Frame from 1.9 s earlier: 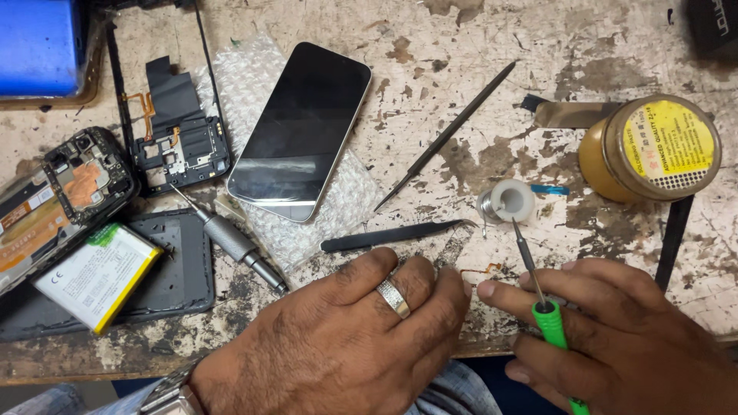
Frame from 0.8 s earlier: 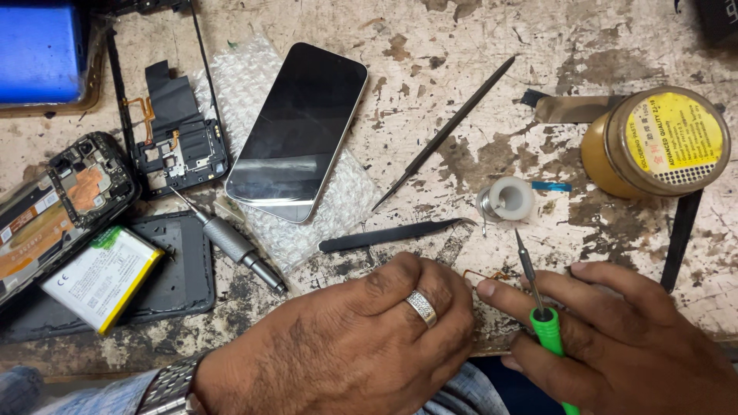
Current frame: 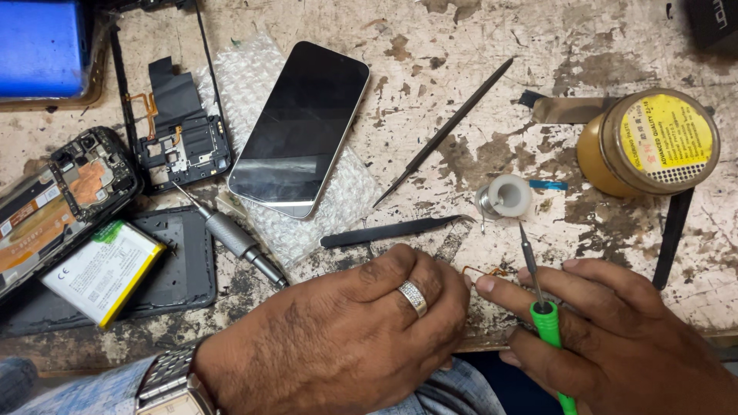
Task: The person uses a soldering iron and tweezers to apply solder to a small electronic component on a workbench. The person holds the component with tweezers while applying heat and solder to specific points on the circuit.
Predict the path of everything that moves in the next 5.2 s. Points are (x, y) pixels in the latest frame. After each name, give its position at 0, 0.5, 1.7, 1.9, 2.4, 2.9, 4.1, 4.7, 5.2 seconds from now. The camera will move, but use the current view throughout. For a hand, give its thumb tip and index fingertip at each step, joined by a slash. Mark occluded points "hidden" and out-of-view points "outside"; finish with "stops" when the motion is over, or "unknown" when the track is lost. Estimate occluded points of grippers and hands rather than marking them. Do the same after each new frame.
green-handled soldering iron: (545, 316) (547, 317) (598, 307) (640, 298) (689, 274) (697, 283) hidden hidden hidden
black curved tweezers: (392, 231) (392, 231) (392, 231) (392, 231) (411, 229) (395, 225) (357, 269) (394, 271) (398, 270)
left hand: (411, 350)/(425, 299) (426, 368)/(417, 302) (411, 348)/(439, 298) (410, 345)/(443, 290) (379, 275)/(392, 230) (370, 265)/(369, 221) (379, 277)/(368, 250) (426, 267)/(376, 245) (423, 277)/(382, 245)
right hand: (525, 386)/(521, 350) (522, 379)/(522, 351) (529, 368)/(543, 338) (547, 349)/(568, 329) (564, 306)/(610, 284) (580, 312)/(631, 292) (580, 285)/(617, 265) (589, 307)/(621, 289) (589, 310)/(615, 290)

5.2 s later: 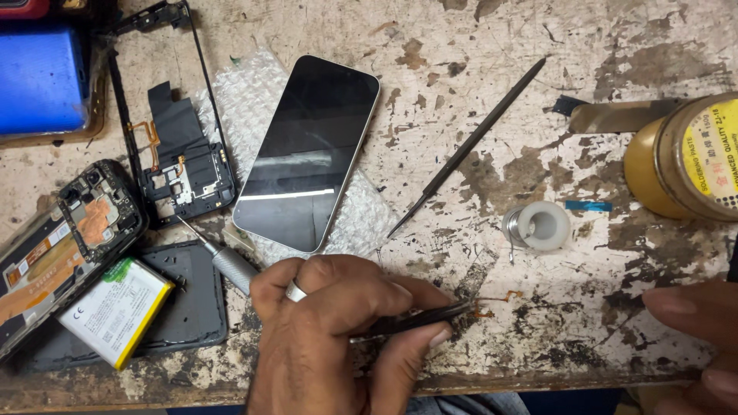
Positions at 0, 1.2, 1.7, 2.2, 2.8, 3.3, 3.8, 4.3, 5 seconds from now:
green-handled soldering iron: hidden hidden hidden hidden hidden hidden (727, 298) (736, 315) (632, 411)
black curved tweezers: (409, 322) (418, 318) (423, 320) (428, 336) (432, 350) stops
left hand: (439, 328)/(388, 299) (448, 329)/(407, 295) (446, 328)/(408, 304) (456, 340)/(412, 321) (456, 360)/(408, 391) (461, 355)/(412, 386) (458, 357)/(411, 386) (458, 356)/(409, 387) (456, 360)/(409, 392)
right hand: (648, 340)/(683, 320) (654, 341)/(671, 315) (658, 340)/(669, 311) (663, 342)/(667, 311) (667, 344)/(664, 311) (661, 346)/(655, 311) (683, 353)/(665, 313) (696, 385)/(656, 356) (654, 404)/(630, 383)

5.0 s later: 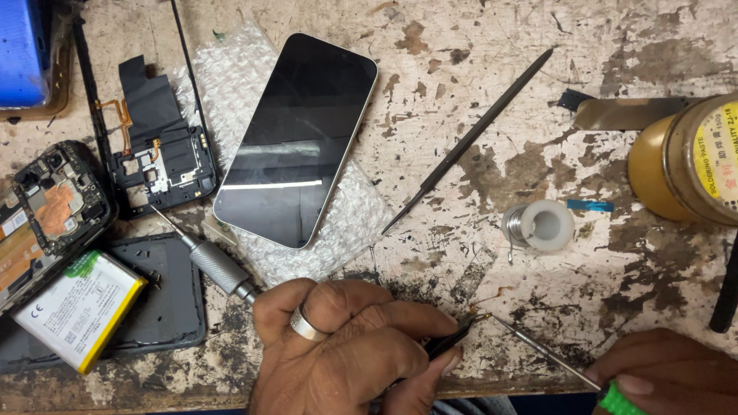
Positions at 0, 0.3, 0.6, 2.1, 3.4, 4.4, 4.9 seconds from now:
green-handled soldering iron: (616, 401) (613, 399) (611, 399) (611, 400) (612, 400) (621, 401) (644, 382)
right hand: (636, 394)/(615, 374) (638, 401)/(617, 370) (641, 402)/(615, 372) (635, 404)/(613, 377) (635, 406)/(613, 377) (639, 408)/(621, 376) (658, 360)/(621, 364)

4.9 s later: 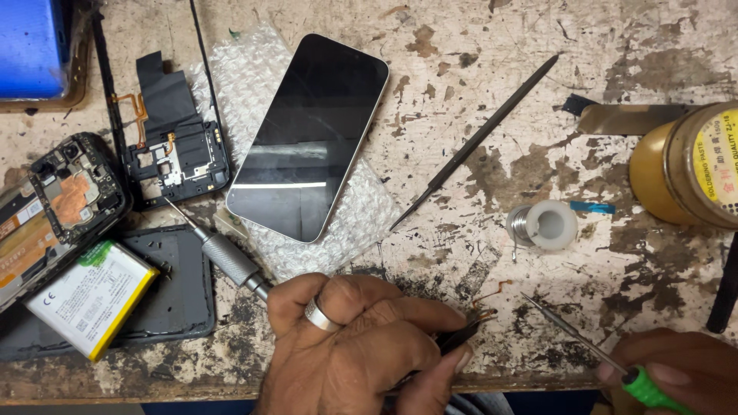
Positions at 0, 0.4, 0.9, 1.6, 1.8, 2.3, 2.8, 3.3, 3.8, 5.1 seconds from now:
green-handled soldering iron: (640, 384) (638, 381) (633, 372) (631, 369) (631, 367) (630, 364) (634, 371) stops
black curved tweezers: (442, 344) (440, 338) (437, 338) (438, 332) (431, 330) (431, 327) (443, 332) (445, 331) (431, 344) (432, 337)
tiny orange flex cable component: (488, 295) (492, 297) (496, 302) (497, 308) (493, 308) (495, 312) (500, 310) (494, 306) (497, 307) (488, 299)
left hand: (465, 356)/(418, 374) (464, 340)/(417, 339) (459, 338)/(413, 340) (459, 341)/(415, 339) (449, 339)/(404, 333) (441, 339)/(402, 328) (456, 343)/(420, 331) (460, 340)/(422, 333) (457, 338)/(407, 341) (450, 334)/(404, 339)
right hand: (654, 362)/(618, 367) (649, 366)/(615, 360) (649, 379)/(623, 348) (636, 349)/(608, 359) (648, 348)/(624, 357) (650, 346)/(625, 354) (649, 350)/(622, 362) (654, 350)/(628, 356) (655, 351)/(629, 356) (649, 355)/(621, 364)

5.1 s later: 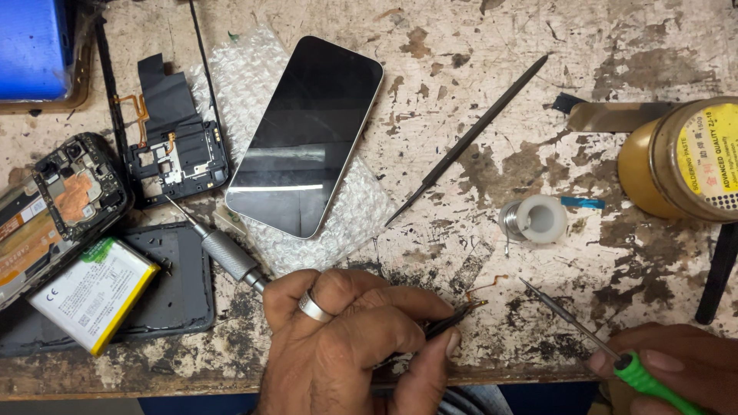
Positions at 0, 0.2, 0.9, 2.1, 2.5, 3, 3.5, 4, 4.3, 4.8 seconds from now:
green-handled soldering iron: (631, 369) (631, 369) (673, 349) (595, 323) (598, 327) (595, 334) (594, 340) (579, 309) (544, 302) (553, 288)
black curved tweezers: (429, 331) (429, 331) (434, 334) (416, 334) (399, 250) (382, 264) stops
tiny orange flex cable component: (483, 287) (482, 287) (479, 297) (465, 307) (465, 308) (465, 308) (465, 308) (465, 308) (459, 317) hidden
left hand: (447, 328)/(402, 332) (447, 329)/(401, 331) (452, 336)/(407, 337) (405, 357)/(362, 342) (377, 310)/(374, 296) (424, 412)/(439, 366) outside/(439, 369) outside/(434, 376) outside/(425, 356) outside/(415, 357)
right hand: (641, 351)/(614, 361) (644, 348)/(619, 358) (610, 381)/(588, 339) (565, 368)/(544, 339) (566, 368)/(552, 350) (567, 386)/(547, 360) (569, 388)/(543, 355) (506, 338)/(536, 326) (488, 329)/(520, 320) (506, 329)/(531, 304)

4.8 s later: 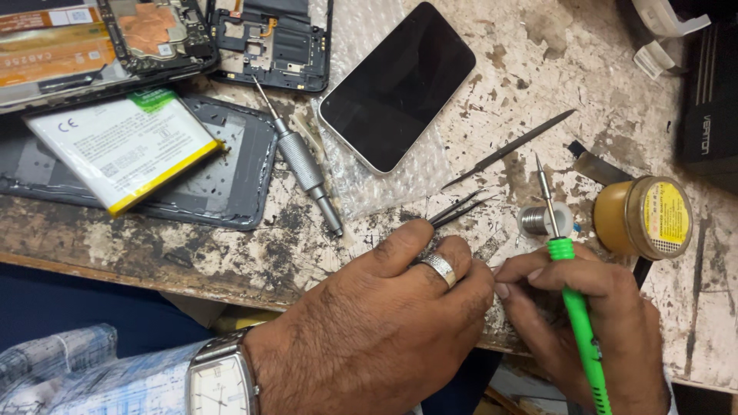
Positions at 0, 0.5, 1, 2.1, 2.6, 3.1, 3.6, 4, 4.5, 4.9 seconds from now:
green-handled soldering iron: (563, 256) (553, 252) (553, 252) (565, 286) (561, 301) (555, 317) (541, 315) (553, 305) (546, 308) (556, 300)
left hand: (454, 354)/(450, 300) (449, 352)/(437, 310) (449, 349)/(434, 310) (474, 338)/(479, 295) (468, 333)/(477, 286) (475, 332)/(479, 284) (455, 342)/(459, 295) (459, 340)/(451, 304) (451, 341)/(452, 296) (459, 328)/(458, 282)
right hand: (503, 292)/(553, 263) (500, 292)/(546, 263) (498, 289)/(546, 260) (518, 311)/(547, 304) (517, 326)/(537, 311) (516, 335)/(529, 335) (506, 330)/(529, 326) (508, 326)/(525, 316) (513, 337)/(515, 344) (526, 334)/(530, 317)

